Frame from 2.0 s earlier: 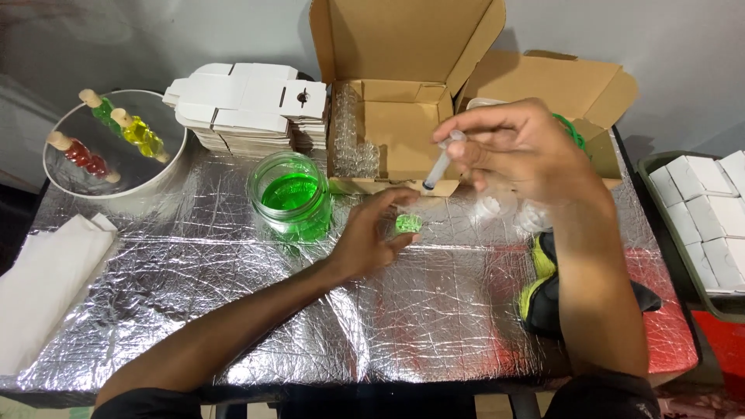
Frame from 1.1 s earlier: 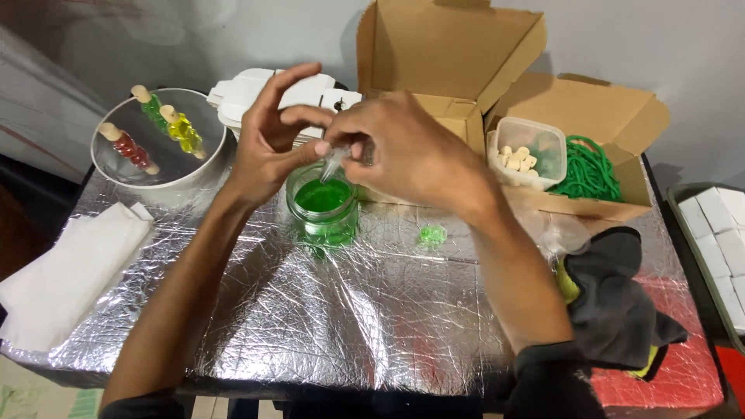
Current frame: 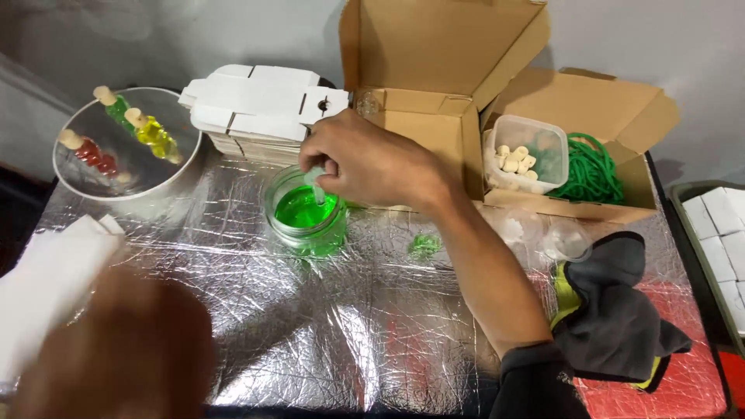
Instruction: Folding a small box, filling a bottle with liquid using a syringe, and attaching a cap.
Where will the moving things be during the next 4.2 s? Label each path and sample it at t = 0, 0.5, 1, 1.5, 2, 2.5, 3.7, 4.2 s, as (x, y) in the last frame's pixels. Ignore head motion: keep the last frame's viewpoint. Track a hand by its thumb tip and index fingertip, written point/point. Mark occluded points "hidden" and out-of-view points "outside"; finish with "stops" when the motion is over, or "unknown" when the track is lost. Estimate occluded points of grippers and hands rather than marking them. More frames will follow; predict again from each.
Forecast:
clear plastic syringe: (317, 184) (311, 192) (312, 193) (314, 197) (311, 197) (307, 197) (298, 192) (301, 187)
left hand: (230, 201)/(203, 154) (172, 211)/(197, 178) (166, 207)/(242, 205) (152, 126)/(239, 147) (246, 147)/(262, 166) (299, 187)/(267, 124) (298, 203)/(276, 132) (298, 201)/(284, 146)
right hand: (326, 189)/(312, 180) (321, 191)/(306, 180) (318, 192)/(306, 184) (317, 193)/(314, 197) (318, 196)/(303, 182) (315, 202)/(298, 189) (307, 202)/(291, 190) (312, 203)/(301, 196)

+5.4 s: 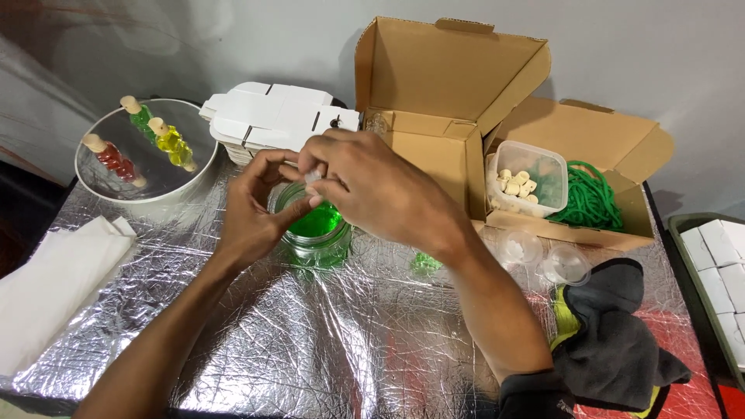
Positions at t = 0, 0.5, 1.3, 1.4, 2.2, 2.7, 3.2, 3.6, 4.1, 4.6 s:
clear plastic syringe: (313, 180) (312, 182) (309, 194) (302, 198) (310, 188) (310, 193) (300, 193) (303, 194) (312, 181) (320, 187)
left hand: (321, 202)/(304, 158) (321, 205)/(296, 151) (314, 199)/(288, 160) (322, 212)/(290, 160) (322, 209)/(283, 139) (319, 203)/(282, 141) (312, 206)/(301, 157) (316, 207)/(311, 163) (320, 215)/(316, 167) (321, 218)/(315, 166)
right hand: (320, 190)/(309, 181) (290, 150)/(285, 149) (288, 180)/(283, 190) (286, 188)/(284, 184) (307, 195)/(302, 189) (308, 200)/(297, 192) (303, 200)/(298, 191) (306, 203)/(303, 195) (304, 189)/(301, 177) (306, 163)/(306, 154)

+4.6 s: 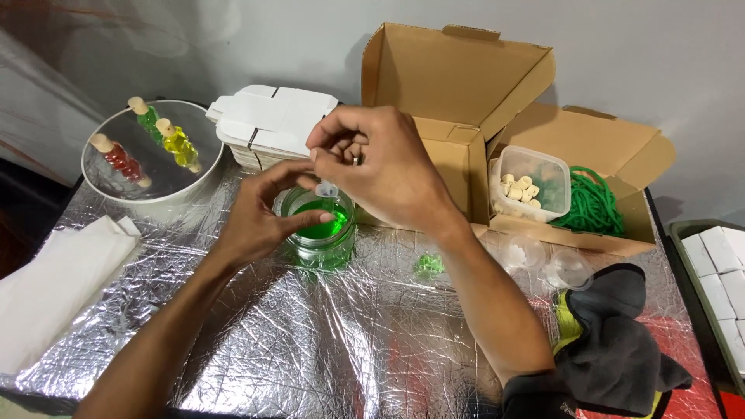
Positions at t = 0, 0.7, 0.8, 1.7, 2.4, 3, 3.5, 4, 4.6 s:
clear plastic syringe: (327, 187) (315, 193) (317, 191) (318, 177) (319, 193) (326, 207) (329, 221) (330, 210) (331, 191)
left hand: (326, 218)/(322, 166) (328, 212)/(330, 189) (325, 212)/(319, 212) (328, 213)/(324, 201) (326, 210)/(306, 145) (328, 215)/(316, 150) (330, 230)/(331, 164) (334, 230)/(341, 168) (332, 209)/(328, 173)
right hand: (315, 163)/(314, 155) (309, 177)/(300, 201) (309, 173)/(292, 196) (301, 190)/(299, 182) (313, 205)/(310, 203) (315, 200)/(318, 200) (327, 216)/(328, 210) (325, 188)/(323, 183) (324, 178)/(326, 168)

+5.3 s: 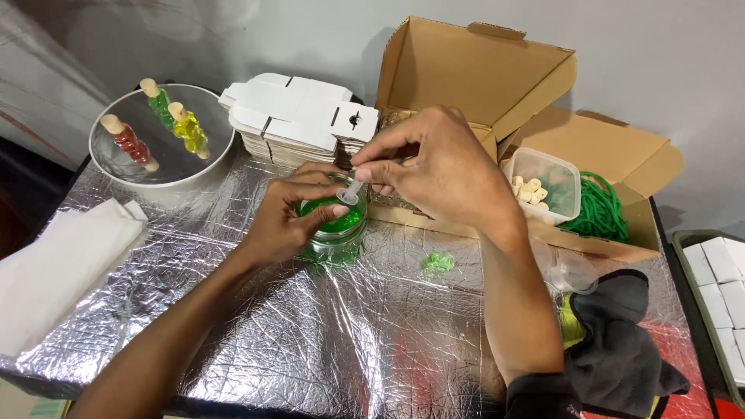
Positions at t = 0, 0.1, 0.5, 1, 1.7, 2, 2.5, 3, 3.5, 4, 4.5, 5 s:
clear plastic syringe: (350, 192) (349, 191) (344, 196) (340, 194) (342, 192) (344, 191) (347, 193) (336, 187) (328, 192) (332, 190) stops
left hand: (346, 208)/(353, 193) (346, 208)/(350, 199) (344, 207)/(351, 197) (351, 212)/(355, 187) (343, 205)/(335, 195) (347, 212)/(341, 199) (353, 213)/(349, 193) (345, 203)/(341, 178) (339, 197)/(340, 184) (337, 201)/(337, 182) (339, 188)/(316, 135) (333, 206)/(334, 159)
right hand: (351, 174)/(349, 165) (352, 173)/(351, 165) (338, 200)/(338, 195) (343, 191)/(337, 196) (335, 200)/(340, 190) (338, 200)/(345, 190) (337, 176)/(347, 161) (314, 173)/(322, 170) (320, 181)/(329, 192) (333, 205)/(340, 220) (332, 191)/(333, 199) (334, 197)/(335, 186)

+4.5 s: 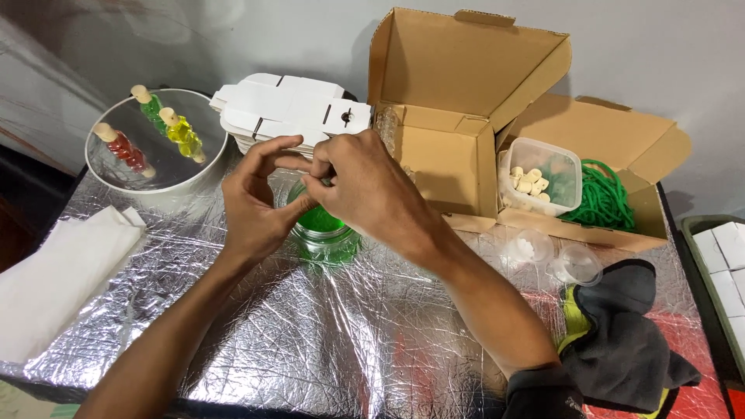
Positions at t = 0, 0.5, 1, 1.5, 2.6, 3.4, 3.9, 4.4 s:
left hand: (327, 188)/(301, 135) (323, 206)/(322, 158) (328, 208)/(330, 161) (327, 212)/(329, 174) (334, 207)/(330, 202) (336, 203)/(332, 206) (325, 205)/(332, 197) (334, 200)/(336, 177)
right hand: (318, 191)/(319, 199) (322, 197)/(323, 186) (334, 195)/(329, 181) (336, 193)/(334, 180) (335, 160)/(336, 157) (314, 171)/(326, 192) (314, 193)/(323, 216) (315, 185)/(322, 189)

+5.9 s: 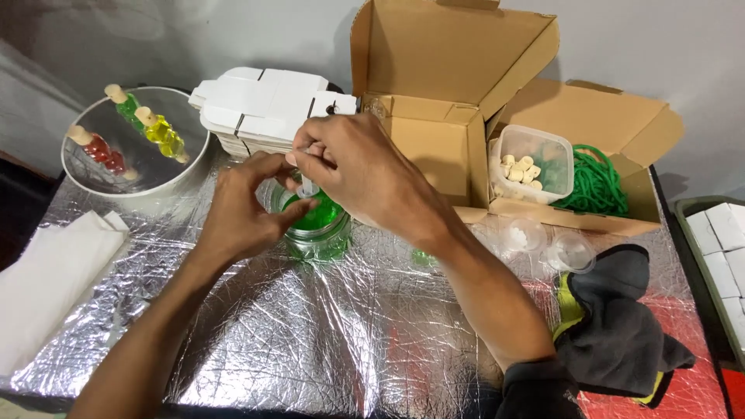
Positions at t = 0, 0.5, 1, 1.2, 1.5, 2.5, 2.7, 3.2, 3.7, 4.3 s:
left hand: (310, 206)/(308, 175) (313, 196)/(312, 190) (312, 194)/(311, 193) (312, 195)/(310, 194) (310, 194)/(310, 194) (330, 212)/(299, 135) (312, 202)/(280, 123) (316, 208)/(274, 124) (315, 214)/(293, 136) (311, 213)/(306, 147)
right hand: (309, 164)/(299, 168) (301, 169)/(293, 155) (309, 171)/(315, 179) (304, 185)/(316, 197) (303, 201)/(307, 208) (310, 187)/(319, 193) (294, 191)/(311, 207) (291, 193)/(321, 204) (294, 194)/(310, 202) (287, 179)/(304, 187)

